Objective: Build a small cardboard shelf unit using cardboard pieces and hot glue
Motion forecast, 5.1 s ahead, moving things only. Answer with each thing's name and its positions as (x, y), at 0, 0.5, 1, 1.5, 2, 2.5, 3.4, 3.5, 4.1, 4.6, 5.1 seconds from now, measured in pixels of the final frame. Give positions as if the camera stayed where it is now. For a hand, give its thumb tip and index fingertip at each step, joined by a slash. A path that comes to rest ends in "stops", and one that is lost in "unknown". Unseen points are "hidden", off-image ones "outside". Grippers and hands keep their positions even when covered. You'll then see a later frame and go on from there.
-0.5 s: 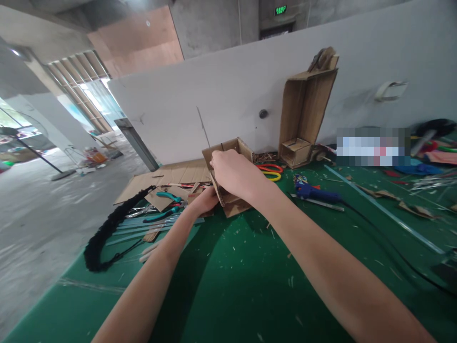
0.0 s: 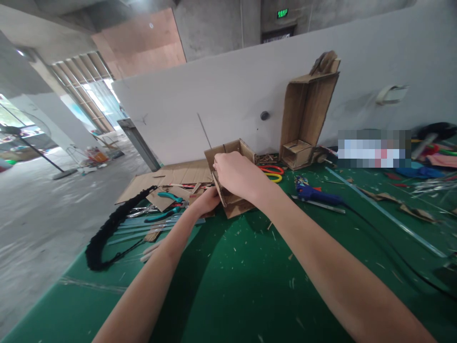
left hand: (225, 197)/(232, 188) (225, 197)/(231, 191) (226, 197)/(232, 189) (226, 197)/(233, 191) (225, 197)/(233, 192) (225, 197)/(232, 192) (223, 197)/(230, 193) (223, 197)/(230, 194) (224, 198)/(232, 194) (228, 205)/(233, 194) (235, 209)/(232, 192)
right hand: (219, 167)/(218, 173) (220, 171)/(220, 177) (221, 170)/(219, 175) (217, 166)/(221, 177) (224, 166)/(213, 146) (219, 165)/(207, 153) (216, 170)/(213, 149) (216, 170)/(213, 154) (219, 170)/(218, 166) (219, 174)/(217, 170) (222, 169)/(220, 165)

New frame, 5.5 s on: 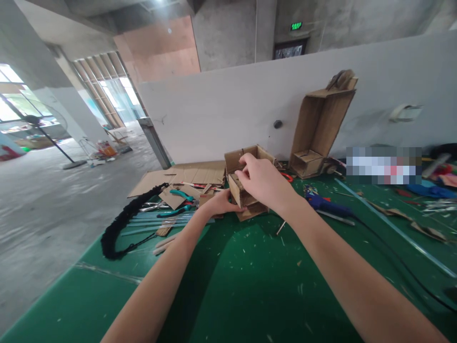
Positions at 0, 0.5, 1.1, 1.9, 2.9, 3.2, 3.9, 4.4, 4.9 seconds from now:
left hand: (245, 211)/(244, 194) (245, 211)/(245, 195) (241, 216)/(248, 197) (238, 200)/(244, 199) stops
right hand: (240, 172)/(239, 165) (271, 217)/(269, 221) (286, 220)/(277, 220) (255, 216)/(253, 216) (249, 224)/(245, 224) (249, 223)/(246, 223) (250, 219)/(246, 219) (243, 213)/(240, 219) (243, 214)/(242, 220)

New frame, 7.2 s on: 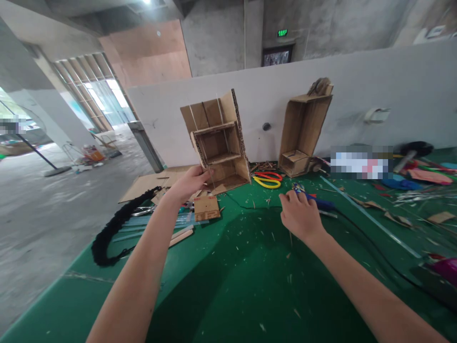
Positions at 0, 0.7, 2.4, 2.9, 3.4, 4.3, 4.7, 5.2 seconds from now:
small cardboard shelf unit: (234, 161) (245, 169) hidden (247, 185) (242, 181) (252, 202) stops
thin pointed metal tool: (291, 233) (284, 223) stops
black cord: hidden (241, 145) hidden (242, 173) (238, 166) (256, 185) (259, 187) (258, 173)
right hand: (288, 205)/(285, 203) (260, 191)/(254, 173) (273, 210)/(268, 210) (274, 170)/(271, 174) (262, 186)/(257, 183) (269, 179)/(259, 181) (280, 174)/(274, 173) (265, 141)/(263, 146)

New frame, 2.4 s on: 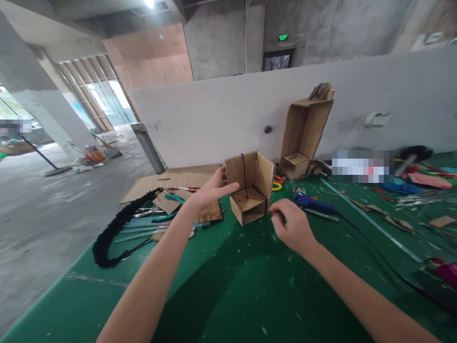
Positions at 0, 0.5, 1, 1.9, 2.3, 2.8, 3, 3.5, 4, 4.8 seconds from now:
small cardboard shelf unit: hidden (250, 187) (245, 184) (255, 204) (259, 205) (257, 204) (251, 201) (240, 202) (253, 198) (253, 200)
black cord: hidden (244, 176) (240, 169) (258, 188) (261, 189) (260, 176) (255, 177) (279, 155) (262, 175) (262, 180)
right hand: (275, 213)/(270, 213) (276, 173)/(273, 176) (264, 189)/(259, 186) (272, 182)/(261, 183) (282, 177)/(277, 177) (268, 145)/(266, 149) (268, 154)/(267, 148) (310, 110)/(311, 115) (273, 184)/(266, 174) (271, 154)/(264, 155)

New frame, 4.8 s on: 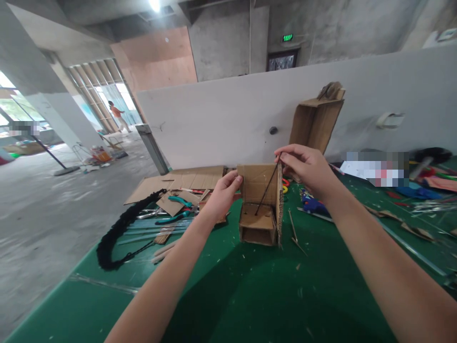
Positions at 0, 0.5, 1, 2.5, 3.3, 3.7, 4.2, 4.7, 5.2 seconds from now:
black cord: (269, 183) (264, 187) (266, 183) (265, 188) (264, 189) (269, 174) (258, 189) (261, 189) (267, 173)
small printed cardboard panel: hidden hidden hidden (213, 163) (238, 205) (248, 215) (236, 203) (226, 206) (230, 221)
left hand: (246, 177)/(248, 180) (249, 178)/(253, 179) (248, 178)/(249, 178) (203, 160)/(199, 145) (252, 164)/(258, 162) (267, 178)/(274, 177) (251, 166)/(262, 166) (249, 169)/(267, 167) (257, 190)/(279, 199)
right hand: (279, 156)/(271, 157) (288, 143)/(256, 170) (296, 136)/(264, 152) (284, 151)/(259, 175) (287, 149)/(258, 171) (298, 138)/(265, 161) (282, 151)/(263, 161) (274, 159)/(257, 162) (276, 158)/(265, 161)

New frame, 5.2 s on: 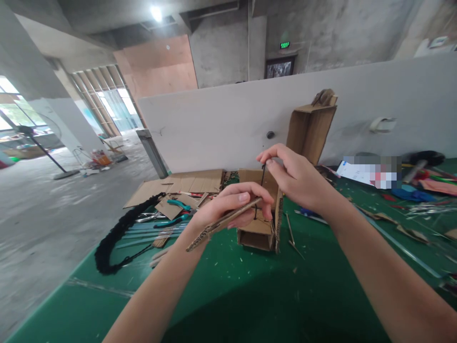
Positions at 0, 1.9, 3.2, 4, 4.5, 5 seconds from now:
small cardboard shelf unit: (259, 215) (259, 215) (259, 215) (258, 194) stops
black cord: (263, 176) (267, 212) stops
small printed cardboard panel: (224, 223) (252, 179) (269, 170) (273, 148) (265, 157) (258, 162)
left hand: (250, 193)/(272, 202) (234, 167)/(230, 153) (253, 196)/(253, 193) (248, 183)/(244, 171) (247, 180)/(247, 180) (247, 182)/(247, 182)

